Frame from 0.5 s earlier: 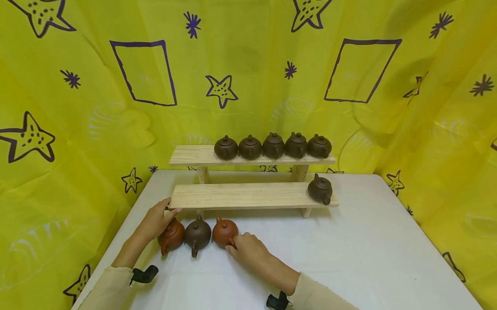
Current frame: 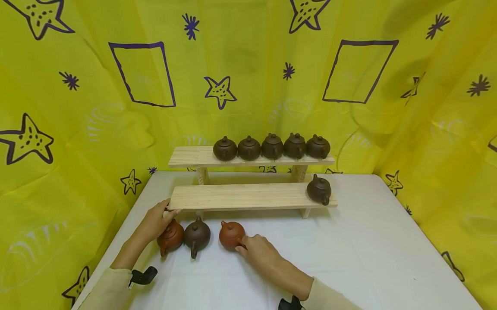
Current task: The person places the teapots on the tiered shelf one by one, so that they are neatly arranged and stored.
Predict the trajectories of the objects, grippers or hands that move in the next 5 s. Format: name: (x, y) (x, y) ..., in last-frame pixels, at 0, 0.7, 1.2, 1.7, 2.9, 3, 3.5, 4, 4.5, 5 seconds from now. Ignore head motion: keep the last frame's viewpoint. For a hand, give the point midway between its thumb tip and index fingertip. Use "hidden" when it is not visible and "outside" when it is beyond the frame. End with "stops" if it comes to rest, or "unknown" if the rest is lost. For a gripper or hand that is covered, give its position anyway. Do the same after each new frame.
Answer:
smooth orange-red clay teapot: (231, 235) (261, 211) (289, 193) (293, 190) stops
dark brown clay teapot: (196, 235) (196, 235) (196, 235) (196, 235) (196, 235) (196, 235) (198, 235) (200, 236) (217, 229) (255, 195)
right hand: (244, 252) (274, 231) (298, 211) (301, 206) (209, 263) (200, 265) (210, 257) (212, 252) (230, 243) (264, 212)

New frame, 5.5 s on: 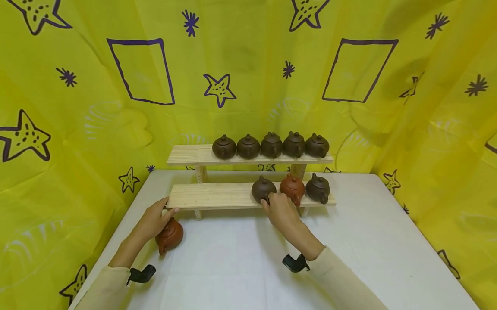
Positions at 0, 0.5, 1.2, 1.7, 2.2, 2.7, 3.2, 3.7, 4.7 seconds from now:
red-brown clay teapot with ridged lid: (169, 234) (169, 234) (169, 234) (169, 234) (169, 239) (170, 240) (176, 243) (192, 226) (230, 190)
right hand: (269, 205) (268, 205) (200, 252) (168, 260) (181, 255) (181, 251) (190, 254) (206, 240) (233, 203)

